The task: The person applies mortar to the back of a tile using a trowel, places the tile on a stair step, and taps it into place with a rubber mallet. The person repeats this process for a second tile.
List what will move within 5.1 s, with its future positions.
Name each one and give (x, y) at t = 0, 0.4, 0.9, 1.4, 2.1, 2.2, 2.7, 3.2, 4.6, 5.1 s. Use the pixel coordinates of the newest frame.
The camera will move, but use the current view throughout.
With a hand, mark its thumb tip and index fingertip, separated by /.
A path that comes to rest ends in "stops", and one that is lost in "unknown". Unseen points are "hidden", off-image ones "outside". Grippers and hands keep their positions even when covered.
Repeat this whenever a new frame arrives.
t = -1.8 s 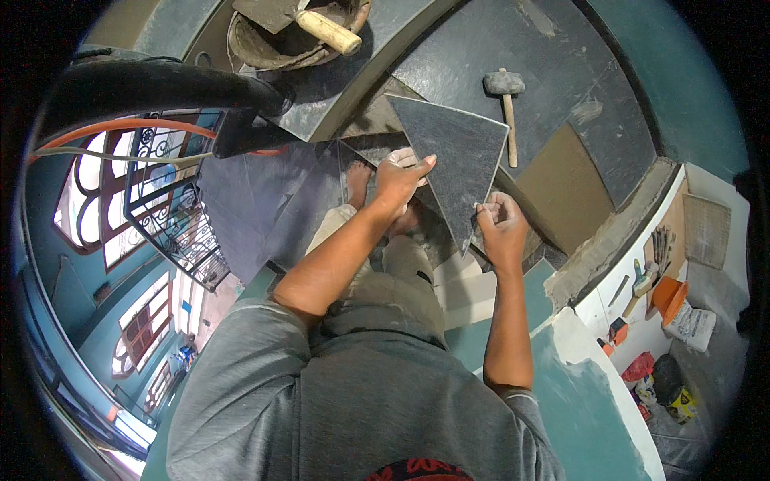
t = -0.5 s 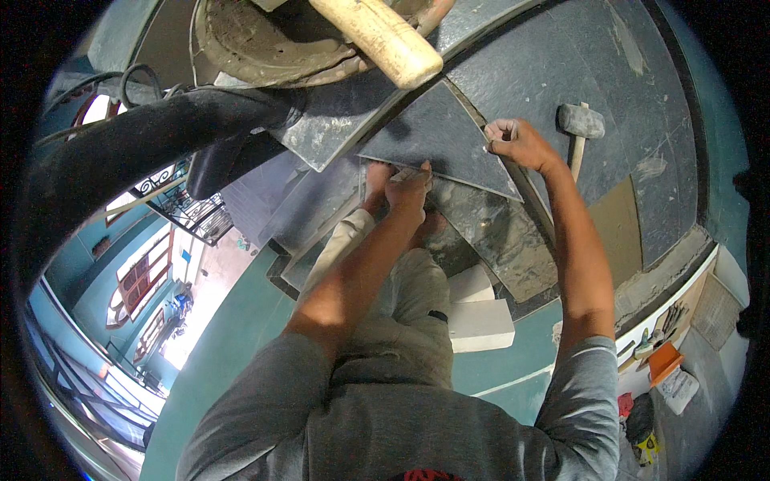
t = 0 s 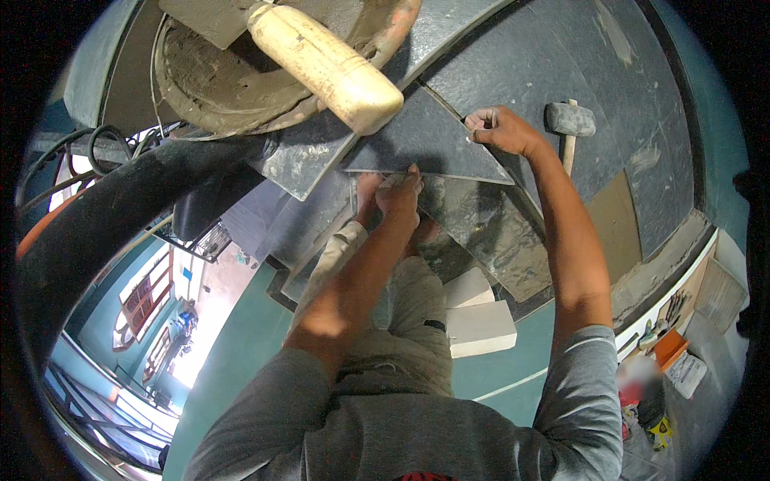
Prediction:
rubber mallet with wooden handle: (569, 141) (569, 141) (569, 141) (569, 141) (560, 137) (561, 135) (486, 234) (451, 184) (432, 149) (426, 141)
left hand: (414, 169)/(402, 167) (409, 164)/(403, 166) (383, 165)/(403, 161) (395, 159)/(401, 161) (400, 152)/(402, 159) (405, 152)/(404, 161) (442, 177)/(460, 108) (431, 156)/(458, 101) (408, 185)/(396, 133) (406, 192)/(394, 139)
right hand: (473, 138)/(478, 135) (473, 134)/(478, 130) (472, 132)/(475, 128) (517, 153)/(517, 143) (551, 167)/(563, 169) (554, 162)/(560, 166) (467, 258)/(467, 257) (445, 219)/(448, 218) (437, 184)/(443, 186) (429, 177)/(435, 180)

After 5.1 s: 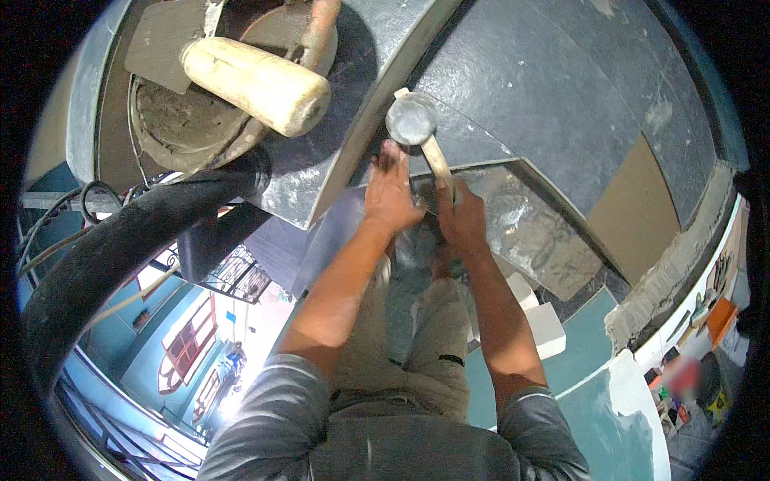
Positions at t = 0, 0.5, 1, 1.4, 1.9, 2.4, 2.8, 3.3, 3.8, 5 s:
rubber mallet with wooden handle: (430, 147) (432, 145) (442, 158) (455, 180) (463, 183) (493, 256) (457, 228) (452, 202) (463, 251) (455, 218)
left hand: (422, 205)/(399, 152) (421, 205)/(403, 145) (421, 196)/(400, 142) (402, 167)/(398, 132) (406, 165)/(394, 130) (404, 162)/(394, 126) (400, 166)/(392, 128) (408, 173)/(395, 129) (405, 165)/(396, 119) (412, 164)/(421, 97)
right hand: (440, 184)/(449, 186) (439, 181)/(447, 186) (448, 192)/(456, 197) (451, 212)/(458, 218) (462, 215)/(468, 221) (479, 248)/(469, 246) (470, 216)/(452, 219) (471, 188)/(453, 191) (473, 234)/(456, 242) (446, 224)/(444, 215)

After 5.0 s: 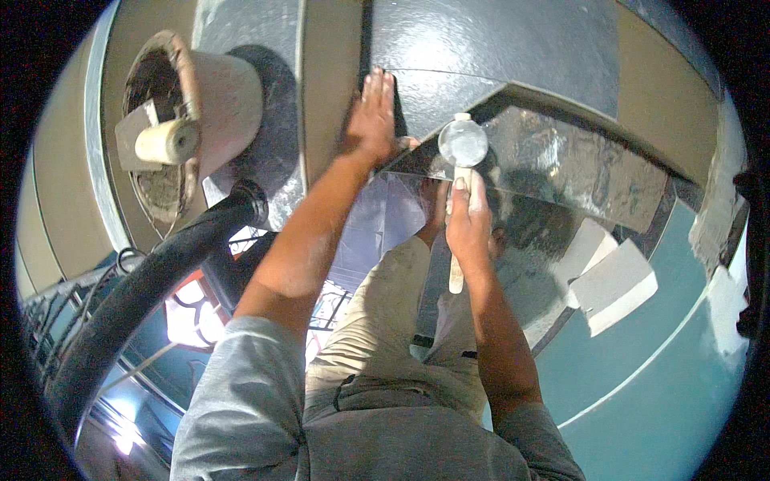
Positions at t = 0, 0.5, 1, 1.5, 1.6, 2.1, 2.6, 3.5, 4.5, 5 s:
rubber mallet with wooden handle: (462, 173) (413, 126) (405, 116) (455, 144) (468, 162) (419, 132) (402, 133) (404, 102) (434, 119) (420, 102)
left hand: (414, 141)/(385, 77) (424, 180)/(386, 135) (425, 183)/(386, 129) (436, 173)/(389, 124) (435, 173)/(389, 123) (429, 188)/(391, 147) (423, 204)/(391, 152) (428, 172)/(393, 119) (425, 143)/(390, 113) (427, 139)/(389, 110)
right hand: (460, 184)/(459, 176) (414, 137)/(426, 128) (409, 125)/(420, 125) (455, 164)/(453, 167) (468, 185)/(465, 189) (425, 168)/(436, 141) (411, 163)/(420, 143) (413, 136)/(422, 118) (440, 149)/(447, 144) (428, 131)/(437, 130)

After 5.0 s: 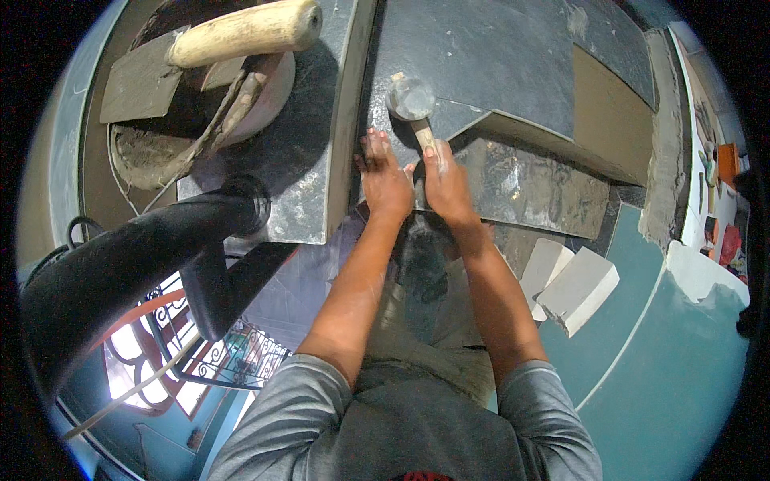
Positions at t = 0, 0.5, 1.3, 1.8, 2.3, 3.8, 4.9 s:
rubber mallet with wooden handle: (420, 123) (402, 127) (462, 167) (539, 225) (516, 206) (471, 186) (494, 226)
left hand: (411, 164)/(380, 133) (405, 165)/(379, 135) (405, 162)/(376, 131) (477, 140)/(469, 101) (440, 141)/(412, 98) unknown
right hand: (428, 149)/(431, 151) (411, 149)/(419, 151) (460, 198)/(452, 193) (531, 240)/(513, 233) (512, 229)/(495, 229) (473, 186)/(453, 189) (496, 237)/(477, 246)

